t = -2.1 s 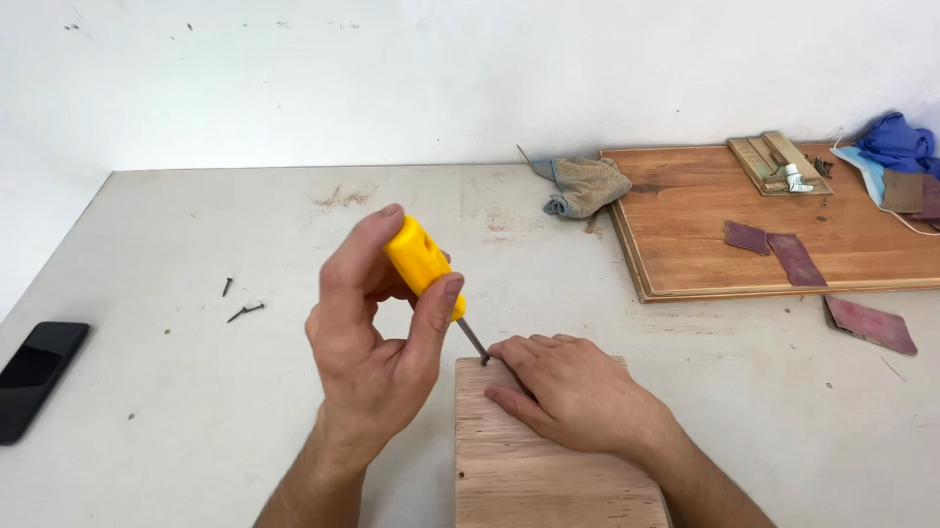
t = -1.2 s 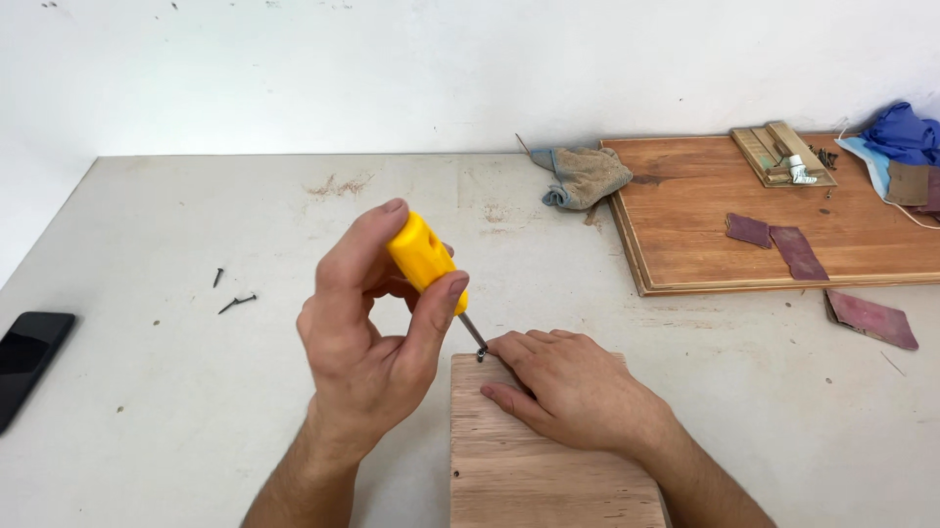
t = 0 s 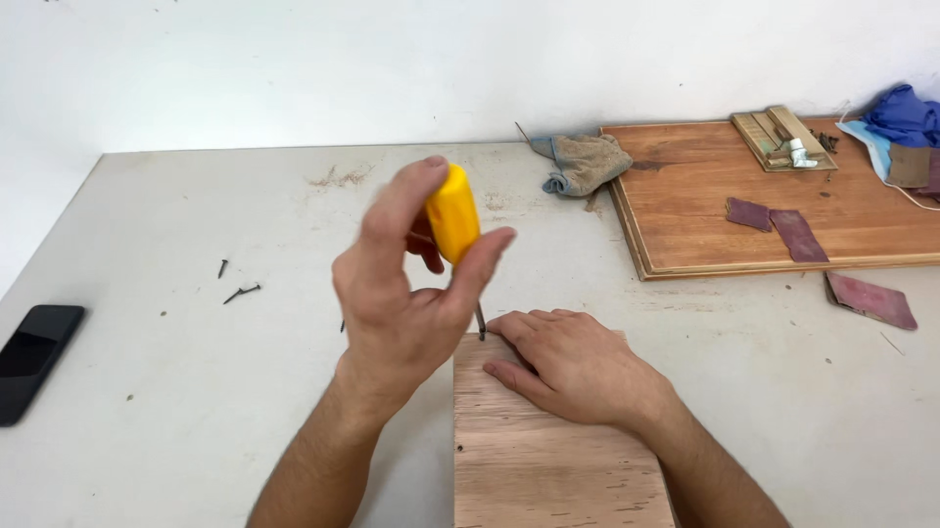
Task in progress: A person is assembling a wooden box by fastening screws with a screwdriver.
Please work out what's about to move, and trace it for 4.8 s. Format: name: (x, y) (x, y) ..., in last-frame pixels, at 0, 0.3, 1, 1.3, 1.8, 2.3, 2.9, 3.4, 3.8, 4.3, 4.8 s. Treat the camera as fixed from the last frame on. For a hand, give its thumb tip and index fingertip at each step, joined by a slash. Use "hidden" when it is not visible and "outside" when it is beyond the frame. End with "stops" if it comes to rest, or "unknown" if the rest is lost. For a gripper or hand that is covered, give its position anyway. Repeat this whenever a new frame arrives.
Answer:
yellow-handled screwdriver: (460, 239) (457, 233) (436, 217) (484, 237) (450, 232) (480, 247) (457, 263) (426, 222) (444, 238) (465, 258) hidden
left hand: (508, 229)/(433, 179) (502, 238)/(487, 165) (412, 191)/(422, 171) (530, 172)/(571, 176) (448, 171)/(471, 199) (503, 199)/(506, 236) (468, 173)/(510, 182) (432, 175)/(442, 185) (504, 165)/(540, 178) (459, 143)/(464, 181) (501, 249)/(461, 281)
right hand: (488, 366)/(496, 344) (486, 367)/(497, 344) (486, 366)/(503, 352) (486, 367)/(496, 347) (485, 363)/(509, 356) (484, 368)/(496, 347) (486, 363)/(492, 336) (486, 365)/(496, 347) (485, 360)/(507, 356) (485, 367)/(494, 352) (487, 364)/(507, 360)

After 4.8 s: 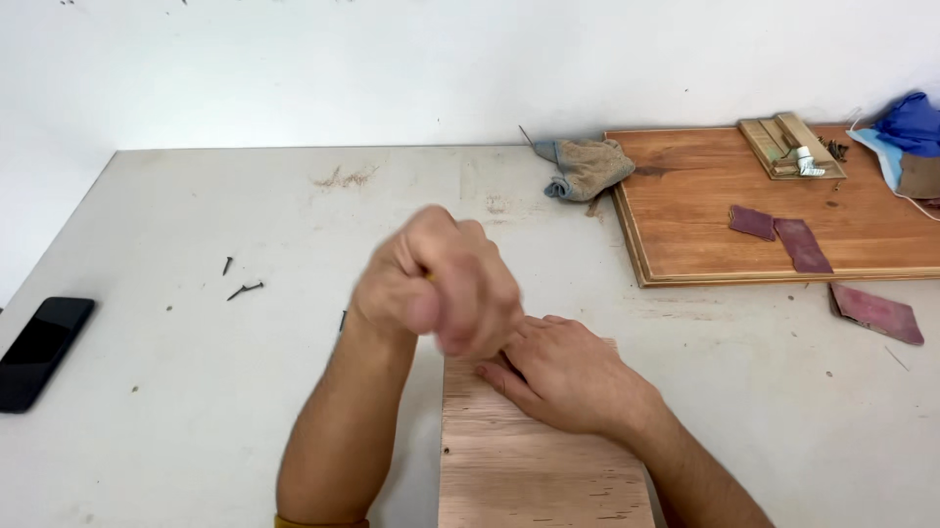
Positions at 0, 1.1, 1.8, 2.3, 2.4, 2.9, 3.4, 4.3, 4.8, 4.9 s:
yellow-handled screwdriver: hidden (432, 254) (486, 241) (473, 255) (470, 257) (454, 258) (460, 263) (473, 275) (447, 261) (465, 296)
left hand: (486, 262)/(449, 291) (429, 190)/(447, 231) (520, 185)/(556, 217) (473, 166)/(502, 183) (453, 162)/(472, 198) (428, 170)/(471, 221) (483, 324)/(446, 364) (508, 272)/(509, 302) (459, 167)/(499, 204) (430, 188)/(482, 258)
right hand: (482, 369)/(503, 365) (479, 367)/(489, 348) (480, 366)/(486, 345) (481, 362)/(491, 348) (480, 361)/(493, 347) (486, 363)/(499, 352) (477, 364)/(489, 360) (481, 366)/(492, 352) stops

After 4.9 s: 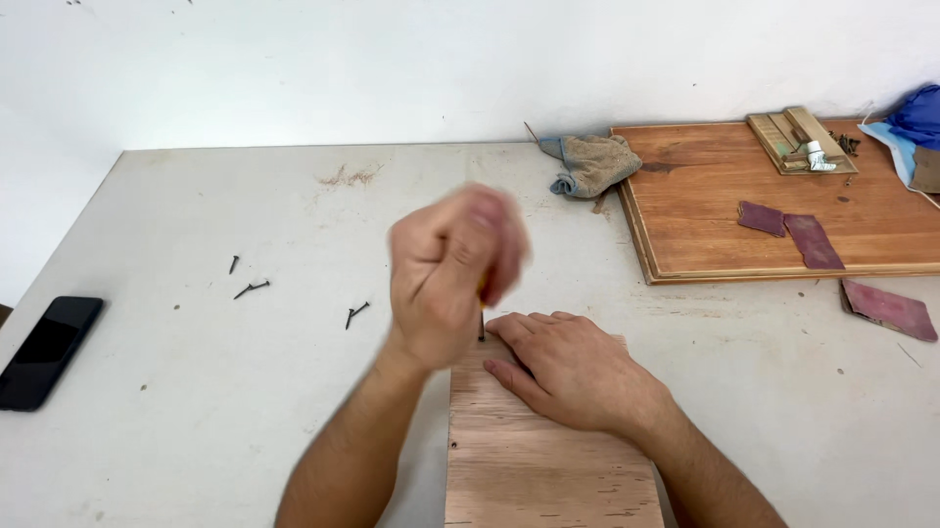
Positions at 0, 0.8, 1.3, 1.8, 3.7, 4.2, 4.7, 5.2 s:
yellow-handled screwdriver: (480, 290) (467, 260) outside outside outside outside outside outside
left hand: (446, 182)/(497, 253) (434, 163)/(487, 197) outside outside outside outside unknown
right hand: (493, 362)/(504, 350) (493, 361)/(505, 347) outside outside outside outside outside outside

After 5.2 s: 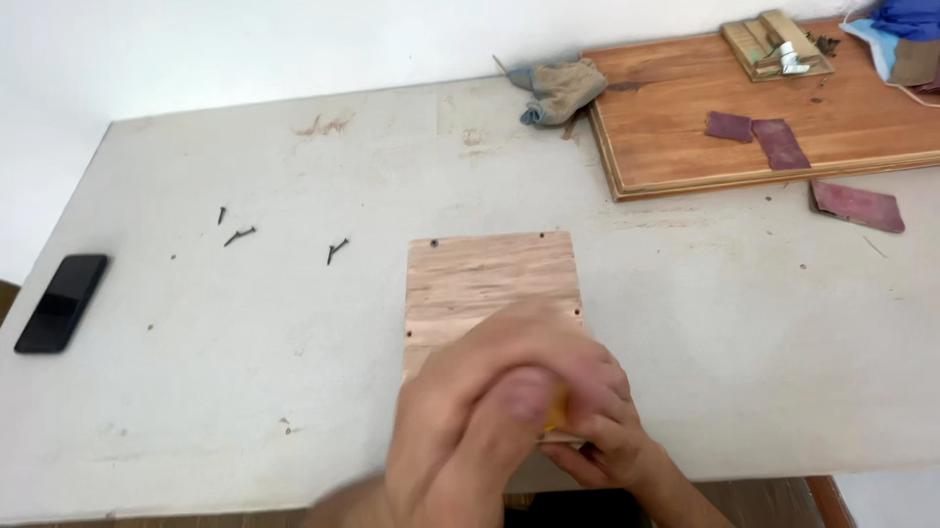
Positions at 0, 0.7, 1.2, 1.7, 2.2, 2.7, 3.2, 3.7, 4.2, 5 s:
yellow-handled screwdriver: (555, 411) (532, 400) (517, 393) (488, 410) (421, 400) (338, 389) (301, 319) (349, 292) (366, 286) (366, 286)
black screw: (331, 255) (331, 255) (331, 255) (331, 255) (331, 255) (331, 255) (331, 255) (331, 255) (351, 257) (415, 263)
black screw: (341, 245) (341, 245) (341, 245) (341, 245) (341, 245) (341, 245) (341, 245) (341, 245) (339, 239) (439, 255)
right hand: (537, 430)/(537, 414) (551, 442)/(552, 422) (545, 437)/(546, 420) (544, 443)/(546, 423) (540, 444)/(551, 412) (544, 443)/(546, 411) (584, 448)/(604, 369) (605, 375)/(598, 338) (693, 340)/(677, 292) (451, 263)/(439, 251)

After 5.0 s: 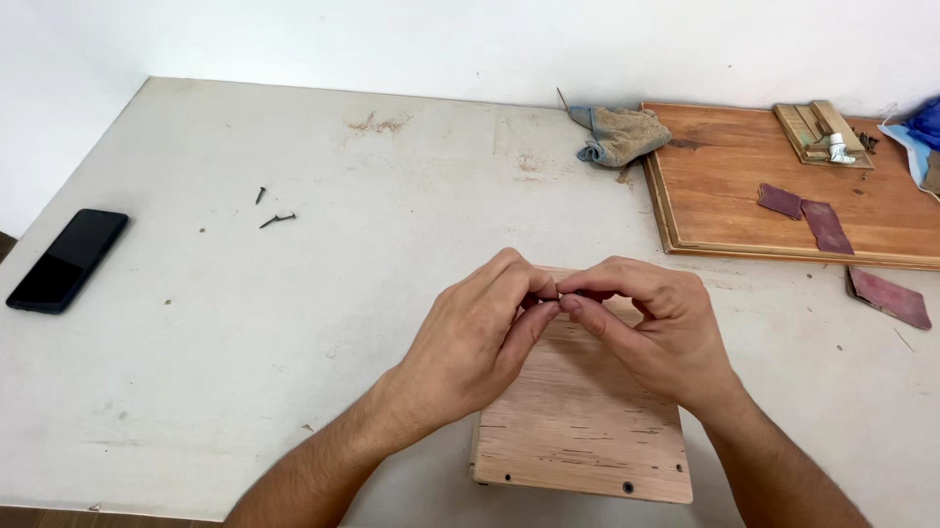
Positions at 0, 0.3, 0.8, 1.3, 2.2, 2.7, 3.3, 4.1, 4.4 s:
yellow-handled screwdriver: (479, 315) (479, 315) (479, 315) (479, 315) (460, 330) (375, 254) (432, 249) (437, 250) (441, 252)
black screw: (538, 301) (523, 317) (503, 340) (487, 358) stops
black screw: (560, 296) (642, 327) (691, 360) (685, 363) (671, 368) (670, 367) (669, 364) (652, 372) (652, 372)
left hand: (545, 306)/(547, 301) (497, 342)/(501, 341) (495, 361)/(495, 355) (462, 363)/(467, 348) (443, 344)/(440, 345) (382, 274)/(377, 268) (453, 258)/(462, 226) (469, 258)/(439, 174) (472, 259)/(440, 179)
right hand: (569, 306)/(558, 291) (656, 334)/(646, 329) (707, 361)/(695, 360) (672, 368)/(661, 365) (686, 378)/(654, 344) (665, 376)/(655, 359) (653, 372)/(668, 374) (480, 345)/(468, 347) (479, 341)/(465, 340)

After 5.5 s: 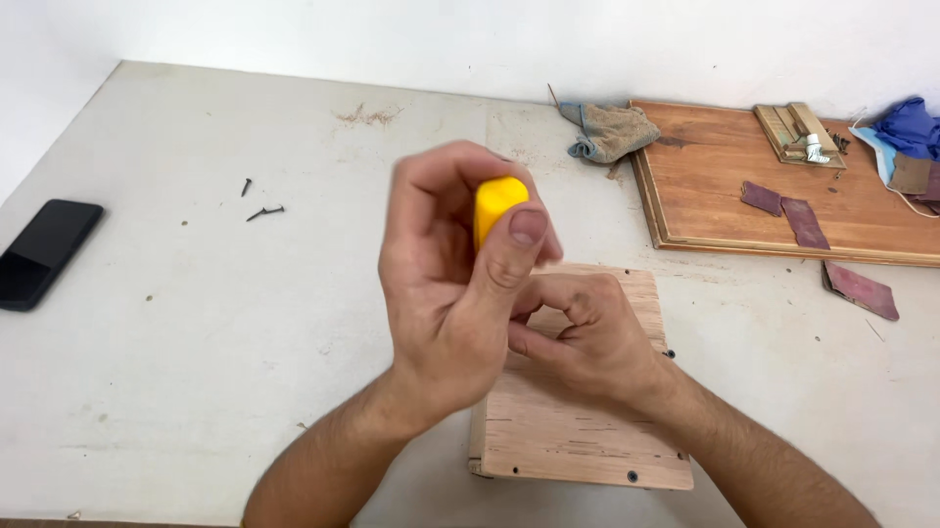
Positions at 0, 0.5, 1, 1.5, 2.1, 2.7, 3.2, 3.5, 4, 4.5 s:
yellow-handled screwdriver: (498, 213) (543, 245) (528, 253) (518, 256) (501, 260) (486, 198) (509, 299) (530, 285) (572, 258) (530, 258)
left hand: (520, 214)/(497, 180) (562, 192)/(605, 196) (602, 152)/(570, 195) (600, 177)/(569, 261) (528, 172)/(539, 196) (504, 142)/(528, 184) (541, 132)/(541, 208) (597, 160)/(632, 197) (638, 193)/(640, 280) (586, 173)/(612, 216)
right hand: (503, 323)/(502, 331) (517, 319)/(513, 336) (503, 317)/(508, 339) (495, 321)/(483, 316) (494, 386)/(499, 347) (490, 381)/(482, 354) (492, 389)/(494, 362) (499, 378)/(483, 338) (490, 392)/(493, 354) (487, 391)/(493, 353)

